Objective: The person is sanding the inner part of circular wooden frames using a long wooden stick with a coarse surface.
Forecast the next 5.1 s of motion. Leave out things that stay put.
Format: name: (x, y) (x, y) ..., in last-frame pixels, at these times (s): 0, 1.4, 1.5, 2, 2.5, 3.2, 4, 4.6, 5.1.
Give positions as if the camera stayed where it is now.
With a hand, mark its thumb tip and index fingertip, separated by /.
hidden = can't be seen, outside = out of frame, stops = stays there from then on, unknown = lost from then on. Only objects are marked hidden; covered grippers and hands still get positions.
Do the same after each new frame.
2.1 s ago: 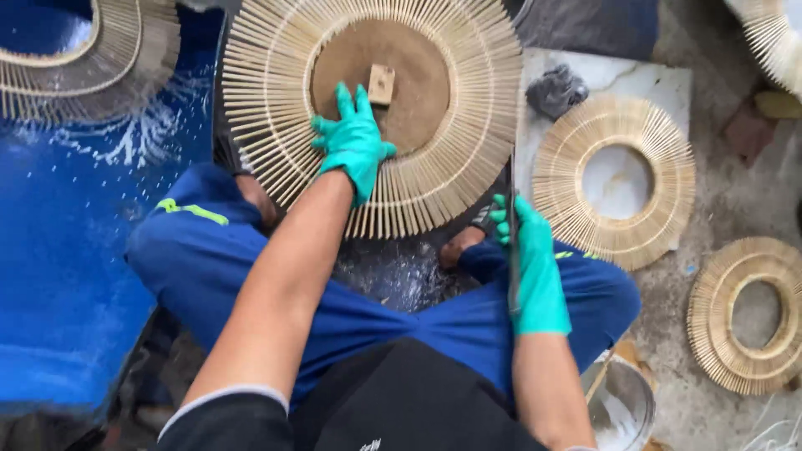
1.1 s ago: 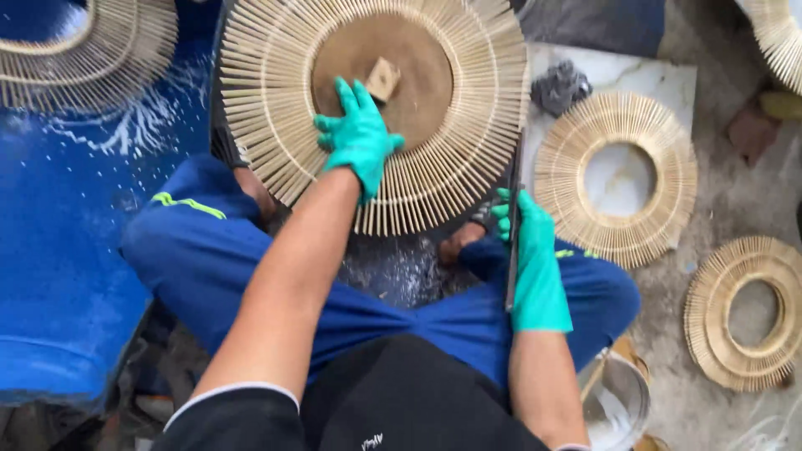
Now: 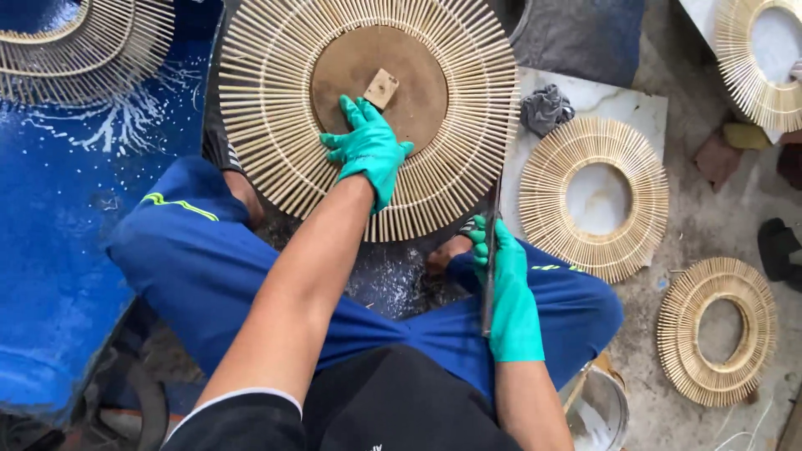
long dark sanding stick: (491, 254) (506, 266) (505, 264) (510, 259) (503, 248) (502, 250) (503, 239) (509, 242) (510, 240)
right hand: (505, 219)/(484, 219) (515, 235)/(495, 233) (513, 236)/(494, 234) (521, 226)/(501, 224) (522, 219)/(500, 216) (509, 218)/(489, 219) (521, 211)/(499, 210) (528, 203)/(506, 202) (522, 215)/(500, 213)

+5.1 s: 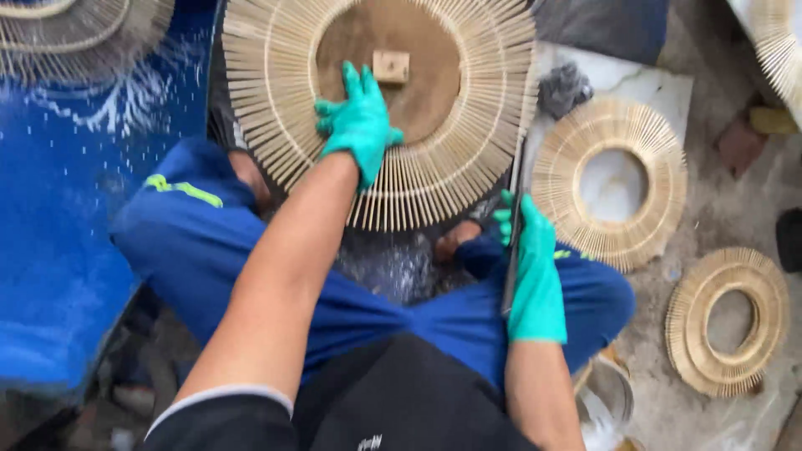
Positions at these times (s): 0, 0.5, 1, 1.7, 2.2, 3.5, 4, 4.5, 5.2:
long dark sanding stick: (515, 228) (510, 243) (512, 240) (486, 251) (507, 238) (524, 230) stops
left hand: (403, 138)/(362, 66) (411, 137)/(360, 72) (413, 132)/(358, 73) (425, 134)/(368, 83) (415, 140)/(365, 75) (415, 142)/(369, 78) (414, 130)/(362, 72) (410, 126)/(366, 73) (404, 136)/(366, 77)
right hand: (528, 203)/(505, 201) (521, 214)/(501, 213) (521, 212)/(501, 210) (506, 220)/(483, 218) (522, 204)/(501, 200) (531, 196)/(510, 193) stops

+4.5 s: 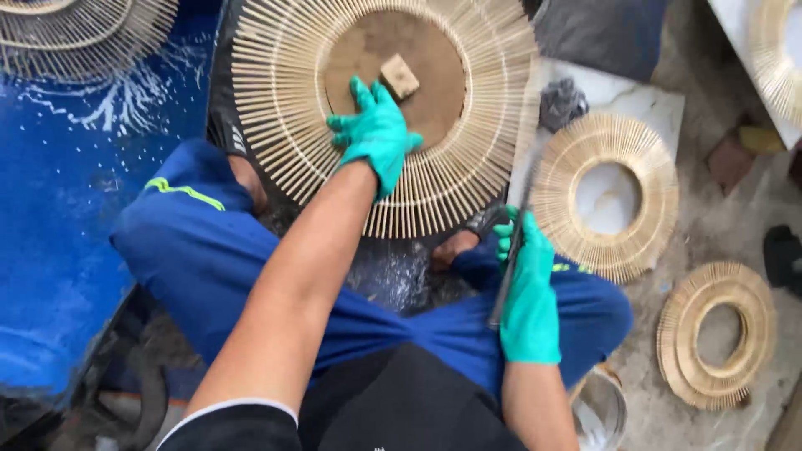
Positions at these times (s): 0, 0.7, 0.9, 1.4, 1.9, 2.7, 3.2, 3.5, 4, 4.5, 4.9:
large bamboo spoke ring: (392, 81) (399, 84) (397, 81) (390, 74) (389, 82) (395, 82) (388, 98) (391, 103) (394, 104) (402, 84) (400, 77)
long dark sanding stick: (516, 238) (519, 236) (522, 235) (513, 236) (516, 244) (523, 236) (513, 250) (503, 258) (505, 251) (513, 250) (515, 240)
round wooden turntable disc with center block: (397, 78) (402, 81) (401, 77) (394, 70) (394, 78) (399, 77) (395, 90) (398, 94) (398, 97) (407, 81) (404, 72)
left hand: (416, 130)/(372, 74) (409, 140)/(373, 79) (419, 144)/(374, 78) (414, 136)/(371, 79) (413, 137)/(372, 68) (411, 148)/(374, 75) (418, 146)/(370, 84) (420, 160)/(376, 98) (421, 157)/(377, 102) (417, 152)/(384, 83) (419, 139)/(381, 72)
right hand: (529, 210)/(508, 208) (531, 206)/(510, 204) (531, 205)/(510, 203) (531, 209)/(510, 205) (533, 208)/(512, 206) (533, 211)/(513, 208) (530, 212)/(509, 209) (522, 219)/(502, 216) (516, 227)/(498, 223) (526, 213)/(507, 213) (524, 204)/(502, 202)

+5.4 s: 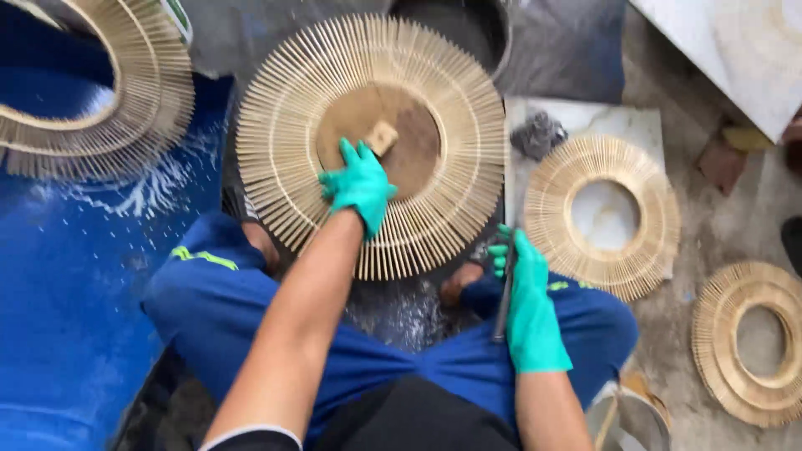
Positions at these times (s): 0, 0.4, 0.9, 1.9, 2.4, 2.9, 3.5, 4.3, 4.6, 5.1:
long dark sanding stick: (509, 269) (514, 259) (514, 249) (508, 264) (513, 256) (498, 265) (513, 260) (504, 261) stops

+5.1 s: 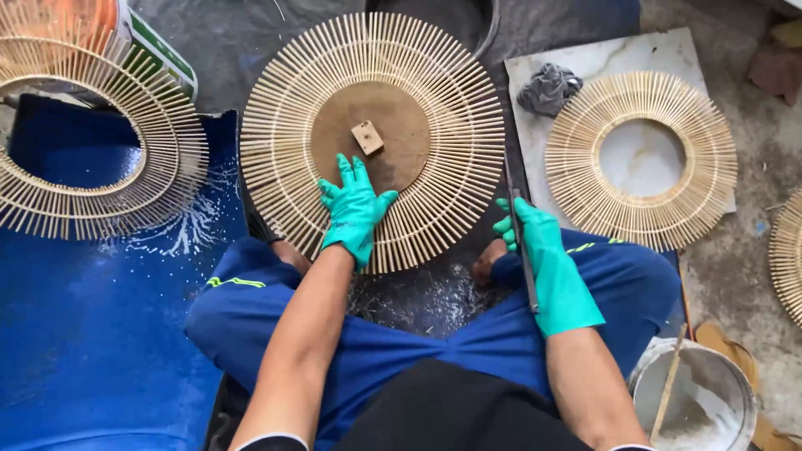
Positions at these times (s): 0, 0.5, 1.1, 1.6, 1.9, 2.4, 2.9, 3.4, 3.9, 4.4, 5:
long dark sanding stick: (520, 233) (524, 231) (524, 228) (522, 237) (522, 229) (530, 254) (520, 251) (518, 240) (519, 231) (508, 219) (417, 93)
round wooden turntable disc with center block: (368, 139) (373, 140) (372, 139) (371, 141) (372, 141) (363, 140) (366, 140) (371, 141) (378, 140) (361, 184) (361, 184)
left hand: (397, 195)/(354, 156) (389, 198)/(355, 156) (390, 196)/(352, 156) (392, 194)/(353, 161) (394, 194)/(351, 157) (391, 190)/(347, 156) (391, 192)/(348, 156) (388, 194)/(344, 160) (371, 195)/(348, 168) (358, 197)/(326, 173) (304, 205)/(308, 198)
right hand: (516, 200)/(498, 204) (527, 199)/(510, 200) (527, 197)/(511, 199) (519, 203)/(500, 208) (528, 201)/(511, 202) (528, 221)/(513, 223) (521, 218)/(505, 221) (520, 215)/(502, 215) (525, 202)/(508, 204) (511, 190)/(497, 189) (391, 122)/(392, 105)

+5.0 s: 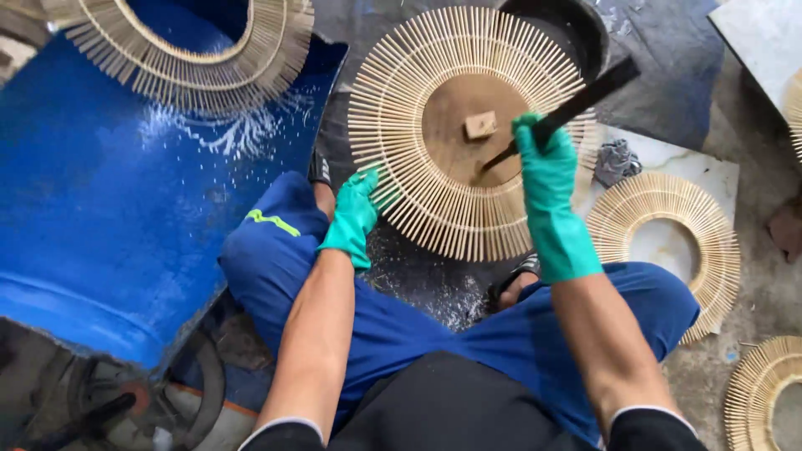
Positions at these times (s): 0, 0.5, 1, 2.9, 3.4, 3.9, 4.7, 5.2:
large bamboo spoke ring: (475, 130) (622, 204) outside hidden hidden (797, 304) stops
large bamboo spoke ring: (183, 6) hidden hidden (138, 15) (287, 56) (483, 192) (461, 233) (462, 233)
long dark sanding stick: (561, 115) (653, 187) (743, 120) hidden hidden (594, 245) (592, 274) (593, 269)
left hand: (373, 175)/(378, 170) (420, 216)/(428, 211) (536, 205)/(536, 196) (239, 52)/(215, 32) (353, 160)/(349, 131) (491, 275)/(490, 248) (473, 159)/(462, 159) (468, 150)/(458, 151)
right hand: (520, 132)/(529, 117) (625, 223)/(648, 202) (703, 173)/(696, 156) unknown

